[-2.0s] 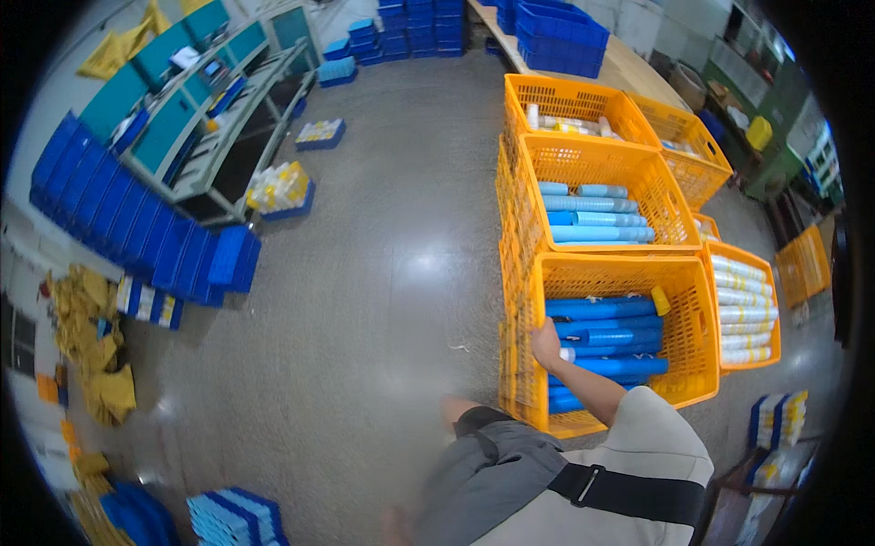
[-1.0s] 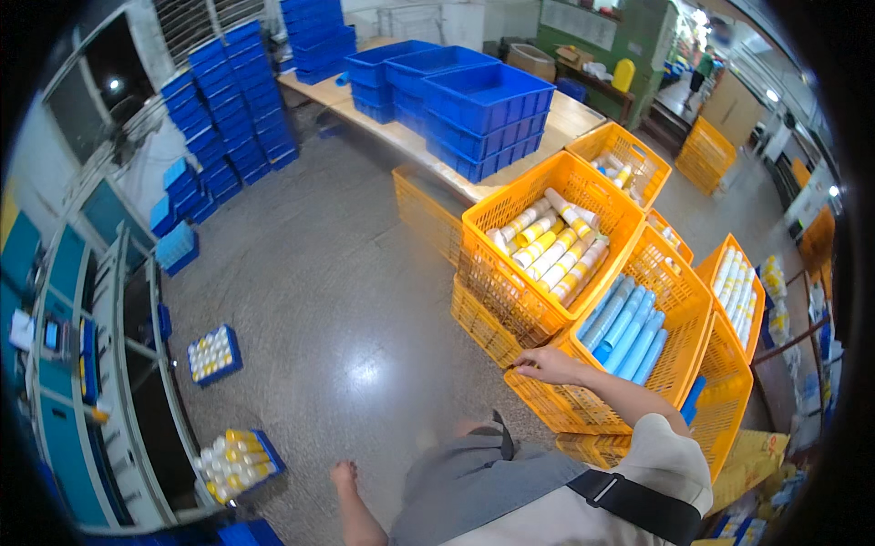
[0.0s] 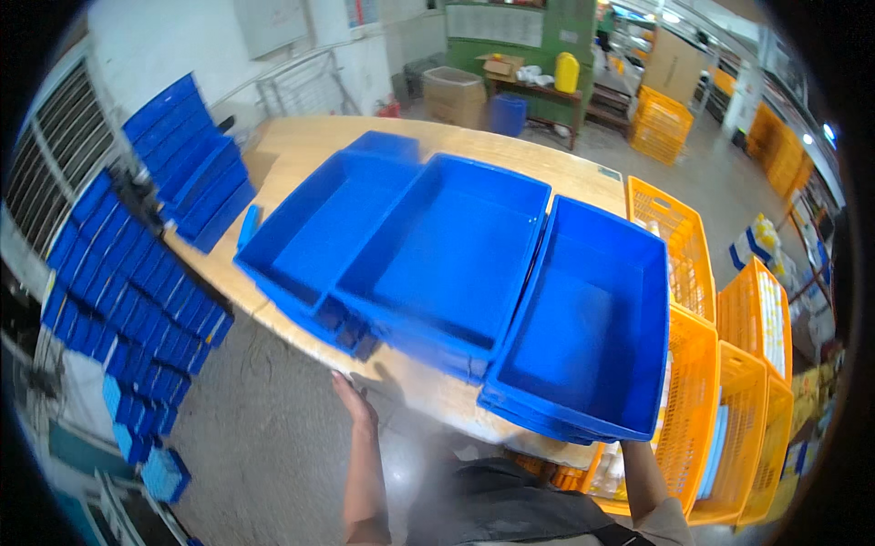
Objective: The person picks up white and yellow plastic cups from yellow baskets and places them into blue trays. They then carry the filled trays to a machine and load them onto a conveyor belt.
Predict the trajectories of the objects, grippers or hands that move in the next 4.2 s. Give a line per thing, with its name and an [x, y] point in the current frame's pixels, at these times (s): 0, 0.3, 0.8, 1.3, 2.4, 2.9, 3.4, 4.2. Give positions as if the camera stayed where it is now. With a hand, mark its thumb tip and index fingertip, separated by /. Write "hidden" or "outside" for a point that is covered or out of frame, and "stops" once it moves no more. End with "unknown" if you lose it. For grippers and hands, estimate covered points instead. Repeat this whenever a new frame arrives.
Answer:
blue plastic tray: [568, 281] [547, 256] [512, 216] [611, 386] [580, 405] stops
stack of white and yellow cups: hidden hidden hidden hidden [656, 391] [578, 426] [565, 392] [549, 403]
left hand: [336, 376]/[338, 374] [306, 310]/[319, 301] [388, 275]/[352, 245] [523, 451]/[526, 452] [622, 437]/[601, 399] [595, 404]/[602, 423] [569, 369]/[579, 390] [545, 381]/[558, 401]

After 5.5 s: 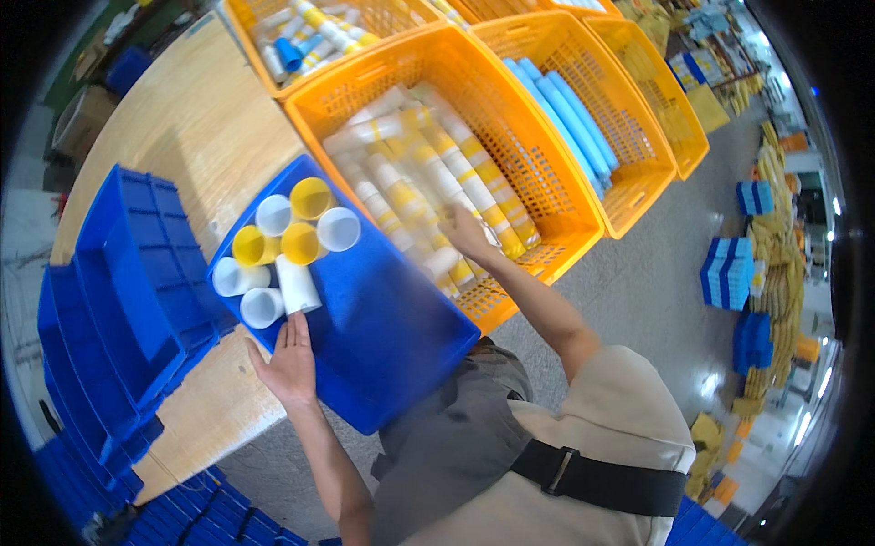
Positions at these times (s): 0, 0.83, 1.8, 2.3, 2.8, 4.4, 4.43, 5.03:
short stack of white cups: hidden [418, 276] [330, 417] hidden hidden hidden hidden hidden
white plastic cup: [297, 284] [273, 272] stops
white plastic cup: hidden hidden [317, 315] [301, 306] stops
white plastic cup: hidden hidden hidden [323, 381] [278, 333] stops
left hand: [247, 340]/[291, 319] [244, 314]/[241, 271] [315, 440]/[303, 418] [297, 384]/[297, 371] [378, 351]/[375, 338] [338, 412]/[374, 389] [341, 417]/[378, 395] [356, 421]/[388, 405]
right hand: [439, 229]/[441, 213] [423, 257]/[400, 263] [305, 288]/[288, 301] [323, 294]/[319, 298] [377, 298]/[374, 289] [393, 339]/[366, 345] [377, 340]/[355, 359] [377, 349]/[355, 363]

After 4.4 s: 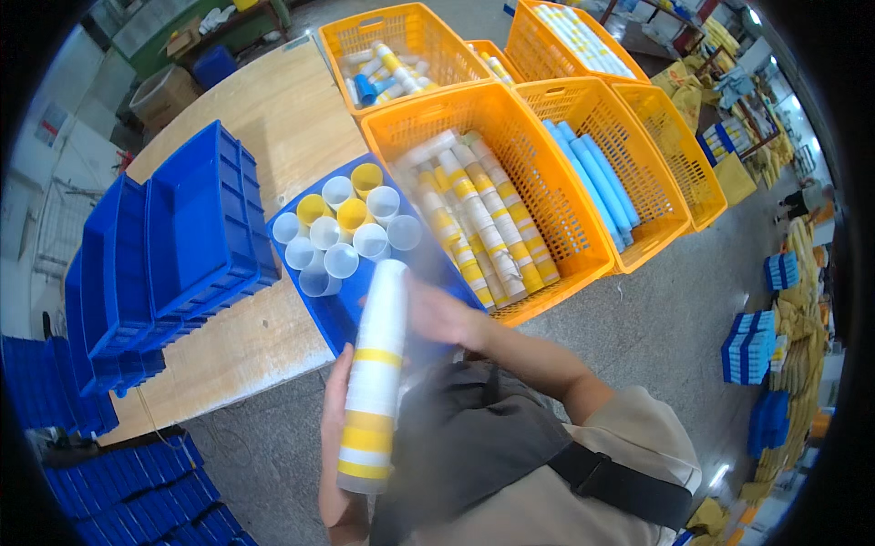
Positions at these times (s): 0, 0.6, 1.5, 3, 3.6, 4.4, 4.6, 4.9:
stack of white and yellow cups: [373, 377] [379, 395] [376, 428] [389, 406] [400, 442] [382, 447] [368, 445] [359, 443]
white plastic cup: hidden hidden [361, 321] [354, 288] stops
white plastic cup: hidden hidden hidden hidden hidden [376, 313] [362, 357] [353, 342]
left hand: [348, 341]/[386, 336] [359, 356]/[392, 356] [365, 388]/[382, 391] [378, 391]/[402, 395] [407, 456]/[393, 418] [366, 465]/[362, 443] [351, 467]/[346, 447] [346, 457]/[341, 441]
right hand: [399, 279]/[375, 301] [396, 299]/[372, 320] [353, 309]/[347, 325] [392, 330]/[382, 339] [398, 361]/[388, 351] [389, 349]/[391, 343] [382, 373]/[380, 363] [395, 424]/[363, 407]

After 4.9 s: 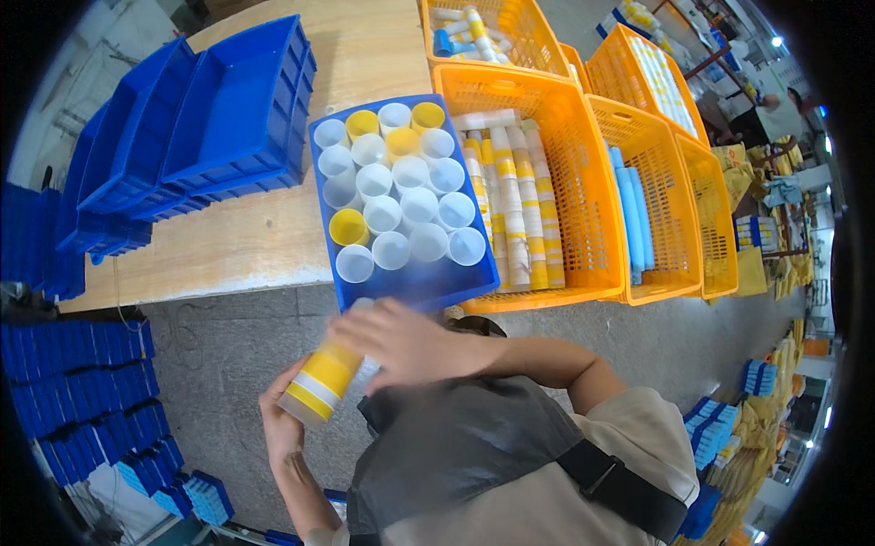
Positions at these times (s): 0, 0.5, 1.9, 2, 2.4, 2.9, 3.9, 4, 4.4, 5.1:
stack of white and yellow cups: [328, 371] [391, 308] [311, 334] [307, 322] hidden hidden hidden hidden hidden hidden
white plastic cup: [466, 246] [466, 246] [466, 246] [466, 246] [466, 246] [466, 246] [466, 246] [466, 246] [466, 246] [473, 228]
yellow plastic cup: hidden hidden [450, 288] [450, 288] [450, 288] [450, 288] [450, 288] [450, 288] [450, 288] [431, 288]
yellow plastic cup: hidden hidden hidden hidden [342, 270] [340, 275] [356, 295] stops
translucent white plastic cup: hidden hidden hidden hidden [260, 331] [267, 335] [301, 329] [300, 328] [365, 307] [461, 270]
left hand: [309, 383]/[310, 364] [358, 314]/[358, 302] [275, 338]/[275, 317] [267, 338]/[264, 320] [248, 346]/[246, 326] [254, 350]/[254, 328] [277, 348]/[278, 321] [277, 350]/[276, 323] [328, 316]/[349, 318] [374, 295]/[383, 287]
right hand: [372, 363]/[348, 332] [457, 290]/[464, 247] [347, 349]/[321, 311] [342, 329]/[320, 288] [329, 301]/[355, 240] [333, 314]/[352, 249] [371, 333]/[353, 291] [370, 336]/[358, 285] [405, 327]/[384, 290] [481, 290]/[480, 251]

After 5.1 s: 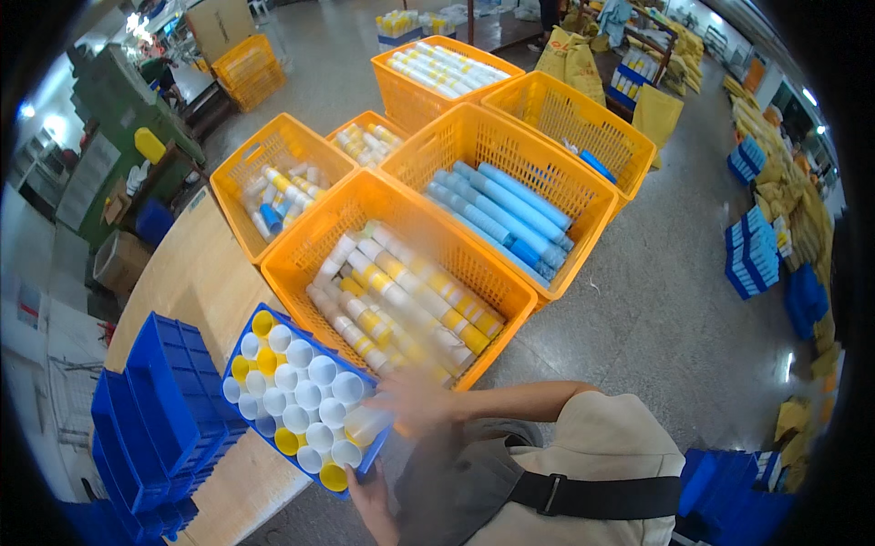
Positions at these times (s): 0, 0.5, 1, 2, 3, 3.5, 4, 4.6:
blue plastic tray: [308, 399] [310, 415] [343, 484] outside outside hidden hidden hidden
yellow plastic cup: [262, 322] [274, 335] [324, 415] outside hidden hidden hidden hidden
white plastic cup: [250, 345] [257, 354] [301, 425] outside hidden hidden hidden hidden
yellow plastic cup: [241, 367] [245, 373] [281, 436] outside hidden hidden hidden hidden
white plastic cup: [231, 389] [233, 392] [264, 447] outside hidden hidden hidden hidden
yellow plastic cup: [267, 360] [272, 375] [319, 453] outside hidden hidden hidden hidden
white plastic cup: [280, 337] [289, 356] [342, 442] outside hidden hidden hidden hidden
white plastic cup: [249, 405] [248, 412] [280, 473] outside hidden hidden hidden hidden
white plastic cup: [256, 382] [258, 392] [298, 463] outside hidden hidden hidden hidden
white plastic cup: [299, 354] [307, 379] [360, 469] outside hidden hidden hidden hidden
white plastic cup: [286, 377] [289, 397] [336, 479] outside hidden hidden hidden hidden
white plastic cup: [273, 401] [274, 417] [313, 487] outside hidden hidden hidden hidden
white plastic cup: [265, 425] [261, 436] [295, 495] outside hidden hidden hidden hidden
white plastic cup: [308, 394] [308, 422] [354, 503] outside hidden hidden hidden hidden
white plastic cup: [323, 370] [327, 402] [378, 494] outside hidden hidden hidden hidden
white plastic cup: [295, 419] [293, 439] [330, 509] outside hidden hidden hidden hidden
yellow plastic cup: [286, 441] [280, 455] [311, 516] outside hidden hidden hidden hidden
white plastic cup: [332, 412] [331, 444] [371, 523] outside hidden hidden hidden hidden
white plastic cup: [349, 388] [351, 426] [395, 515] outside hidden hidden hidden hidden
white plastic cup: [319, 437] [314, 461] [349, 530] outside hidden hidden hidden hidden
white plastic cup: [309, 459] [300, 477] [328, 537] outside hidden hidden hidden hidden
yellow plastic cup: [347, 453] [356, 464] [387, 540] outside hidden hidden hidden hidden
yellow plastic cup: [334, 476] [321, 499] outside outside hidden hidden hidden hidden
left hand: [343, 466]/[350, 453] [354, 501]/[344, 491] outside/[365, 541] outside outside outside outside [219, 448]/[190, 438]
right hand: [398, 418]/[366, 399] [426, 338]/[431, 298] [387, 398]/[377, 367] [313, 520]/[306, 515] [331, 542]/[331, 536] outside [442, 543]/[448, 537] [406, 480]/[414, 471]

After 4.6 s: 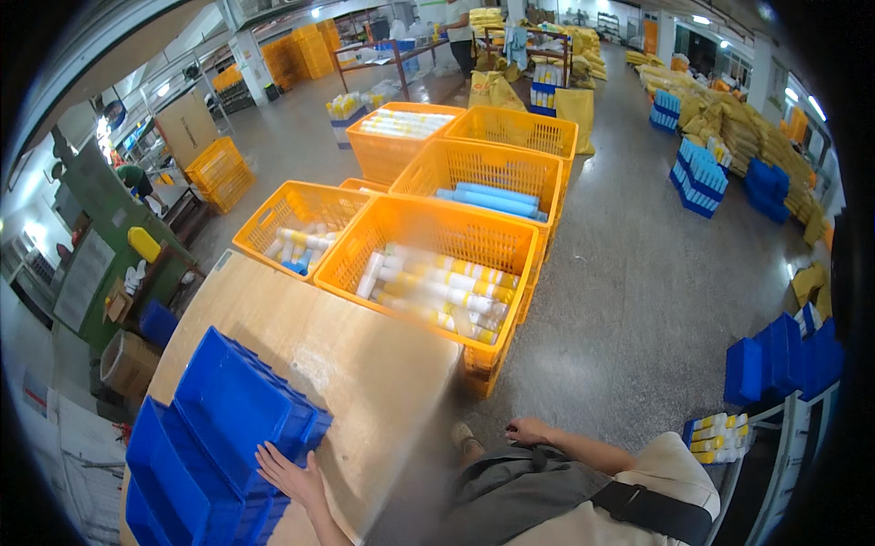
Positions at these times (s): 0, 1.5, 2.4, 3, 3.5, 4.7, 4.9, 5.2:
blue plastic tray: [243, 407] [315, 426] [417, 284] [382, 347] [386, 374] [370, 369] [376, 376] [377, 374]
blue plastic tray: [309, 434] [282, 468] [300, 431] [284, 436] [310, 456] [291, 451] stops
left hand: [308, 456]/[272, 447] [395, 417]/[381, 416] [371, 430]/[351, 429] [254, 511]/[253, 507] [406, 478]/[389, 468] [316, 387]/[302, 387] [323, 393]/[307, 392] [323, 392]/[306, 393]
right hand: [506, 437]/[508, 430] [340, 387]/[342, 374] [460, 328]/[449, 333] [452, 345]/[443, 348] [434, 336]/[432, 334] [413, 344]/[414, 329] [422, 340]/[419, 326] [422, 339]/[421, 328]

